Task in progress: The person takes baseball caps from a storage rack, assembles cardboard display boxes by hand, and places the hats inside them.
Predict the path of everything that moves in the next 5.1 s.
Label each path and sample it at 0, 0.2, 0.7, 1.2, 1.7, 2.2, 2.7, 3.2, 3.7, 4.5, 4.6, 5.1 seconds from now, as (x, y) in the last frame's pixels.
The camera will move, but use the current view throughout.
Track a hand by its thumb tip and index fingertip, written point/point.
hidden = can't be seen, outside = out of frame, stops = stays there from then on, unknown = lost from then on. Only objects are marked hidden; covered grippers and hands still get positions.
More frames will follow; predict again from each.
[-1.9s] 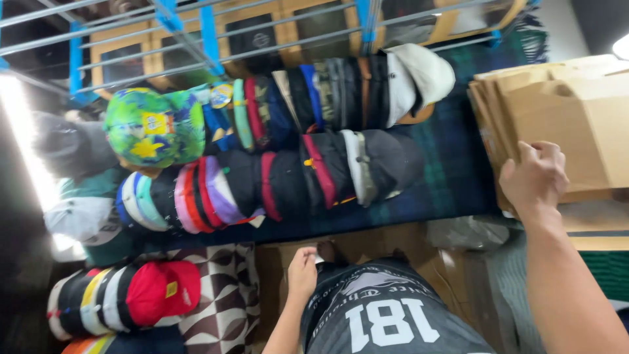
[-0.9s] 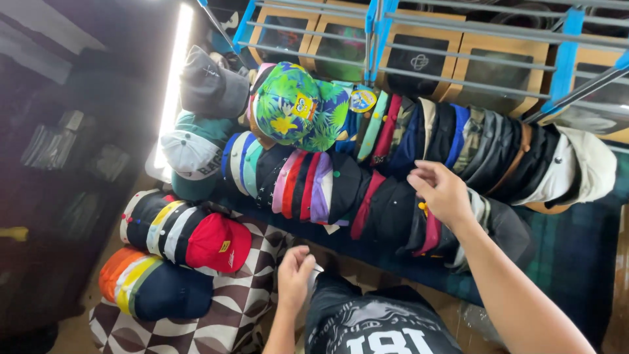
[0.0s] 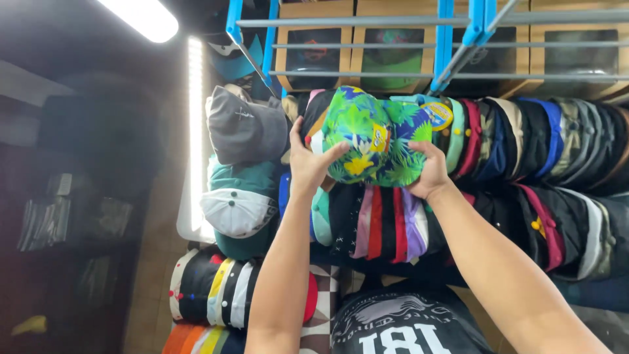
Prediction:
stack of caps topped by green tropical SpongeBob cap: (366, 138) (322, 159) (267, 185) (255, 167) (285, 134) stops
left hand: (349, 144)/(300, 114) (305, 188)/(249, 145) (252, 198)/(206, 184) (287, 190)/(246, 157) (310, 126)/(298, 102) (295, 78)/(284, 84) (296, 76)/(282, 88) (281, 92)/(282, 94) (277, 96)/(277, 94) (291, 94)/(275, 89) (292, 94)/(276, 89) (297, 93)/(275, 86)
right hand: (408, 144)/(398, 137) (363, 167)/(353, 162) (314, 162)/(332, 132) (315, 138)/(329, 106) (317, 144)/(329, 112) (355, 98)/(362, 85) (336, 109)/(359, 84) (334, 109)/(357, 77) (335, 107)/(356, 73) (346, 87)/(354, 91) (347, 87)/(354, 93) (346, 99)/(355, 103)

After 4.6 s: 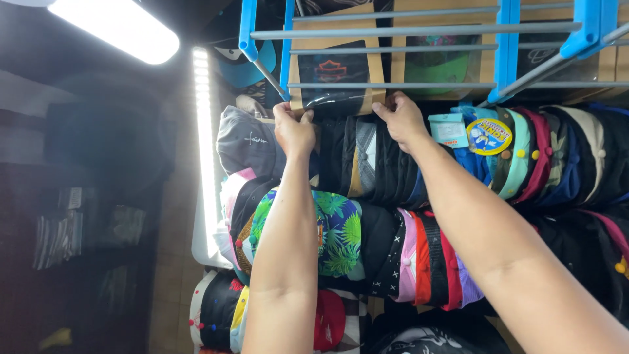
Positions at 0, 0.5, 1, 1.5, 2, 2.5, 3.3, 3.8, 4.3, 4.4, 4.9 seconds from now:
cardboard window box: (335, 67) (335, 69) (337, 62) (333, 65) (333, 74) (324, 110) (445, 254) outside outside outside outside
black cap with orange logo: (333, 75) (335, 77) (336, 66) (332, 69) (332, 78) (324, 113) (510, 316) outside outside outside outside
left hand: (310, 113)/(291, 108) (316, 113)/(290, 105) (301, 85)/(292, 83) (281, 67)/(288, 71) (284, 77)/(287, 90) (291, 87)/(284, 104) (366, 308)/(319, 225) (606, 340)/(565, 285) outside outside outside
right hand: (373, 100)/(382, 107) (372, 113)/(381, 117) (376, 89)/(381, 97) (372, 85)/(386, 98) (370, 87)/(378, 101) (367, 95)/(375, 119) (587, 235)/(578, 225) outside outside outside outside

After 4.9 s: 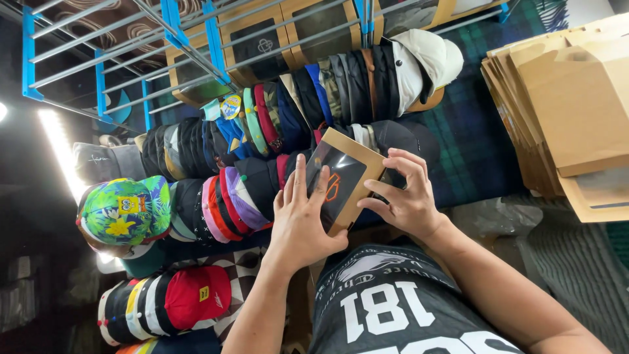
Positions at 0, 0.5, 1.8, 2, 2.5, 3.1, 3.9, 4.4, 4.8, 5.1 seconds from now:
cardboard window box: (342, 185) (341, 187) (325, 205) (342, 213) (325, 228) outside (235, 200) (317, 198) (351, 196) (380, 193)
black cap with orange logo: (336, 185) (336, 188) (341, 203) (359, 202) (321, 223) (156, 200) stops
left hand: (342, 238)/(325, 169) (346, 241)/(323, 171) (282, 204)/(284, 160) (270, 239)/(304, 176) (240, 264)/(255, 218) outside (180, 245)/(168, 208) (302, 196)/(271, 163) (339, 203)/(318, 150) (364, 187)/(353, 139)
right hand: (355, 201)/(367, 182) (349, 209)/(373, 202) (357, 208)/(381, 217) (375, 215)/(392, 210) (360, 200)/(357, 197) (182, 177)/(195, 174) (291, 115)/(294, 118) (305, 203)/(311, 161) (368, 209)/(358, 171) (381, 222)/(394, 170)

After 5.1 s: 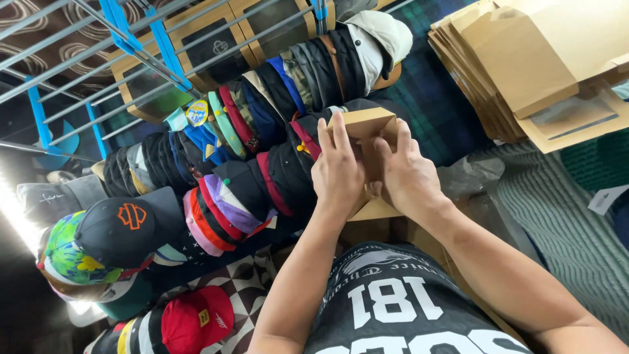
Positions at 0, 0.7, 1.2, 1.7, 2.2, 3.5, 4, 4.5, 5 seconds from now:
cardboard window box: (370, 162) (361, 153) (364, 163) (368, 166) (395, 107) (514, 38) (549, 50) (489, 75) (489, 75)
left hand: (353, 160)/(335, 113) (356, 140)/(344, 105) (358, 144)/(361, 149) (402, 229)/(384, 191) (392, 175)/(362, 165) (454, 64)/(412, 41) (415, 162)/(399, 142) (332, 190)/(318, 177) (155, 133)/(145, 134)
right hand: (376, 191)/(378, 138) (416, 128)/(431, 115) (453, 149)/(435, 141) (451, 132)/(410, 118) (552, 75)/(515, 47) outside (551, 80)/(552, 45) (491, 79)/(501, 58) (293, 121)/(287, 100)

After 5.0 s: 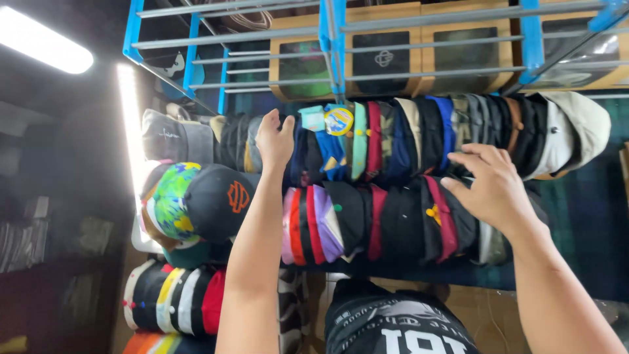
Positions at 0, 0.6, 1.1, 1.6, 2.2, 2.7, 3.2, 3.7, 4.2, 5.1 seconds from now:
cardboard window box: (300, 61) (304, 60) (281, 62) (253, 75) (241, 138) (397, 191) (482, 213) (482, 225) (493, 242) (302, 259)
pink patterned cap with lime green brim: (302, 69) (307, 68) (284, 69) (255, 81) (247, 146) (400, 193) (480, 218) (480, 228) (506, 252) (429, 217)
blue and gray metal rack: (334, 49) (334, 49) (340, 40) (342, 38) (343, 57) stops
left hand: (290, 117)/(276, 111) (278, 84)/(275, 90) (252, 80)/(250, 89) (220, 82)/(212, 93) (193, 154)/(190, 165) (319, 213)/(317, 224) (441, 255)/(442, 216) (450, 271)/(433, 219) (438, 270)/(421, 215) (230, 319)/(224, 290)
right hand: (447, 182)/(451, 155) (353, 157)/(361, 127) (336, 50)/(342, 48) (337, 27)/(346, 29) (334, 68)/(341, 70) (449, 238)/(478, 185) (492, 216)/(529, 178) (474, 255)/(495, 241) (492, 255)/(516, 257) (480, 202)/(486, 210)

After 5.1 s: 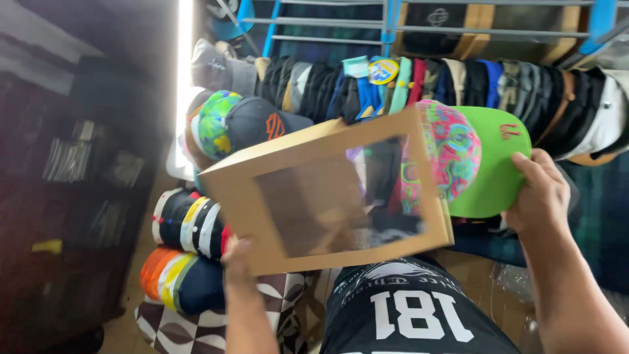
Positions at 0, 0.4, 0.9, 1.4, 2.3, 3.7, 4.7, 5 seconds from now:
cardboard window box: (324, 197) (211, 256) (401, 209) outside outside outside outside outside
pink patterned cap with lime green brim: (462, 160) (290, 142) (284, 136) stops
left hand: (248, 241)/(245, 217) (188, 316)/(183, 286) (340, 242)/(322, 174) (557, 242)/(555, 186) outside outside/(615, 234) outside outside/(608, 139)
right hand: (515, 156)/(520, 165) (325, 135)/(323, 125) (510, 159)/(476, 154) outside outside outside outside outside

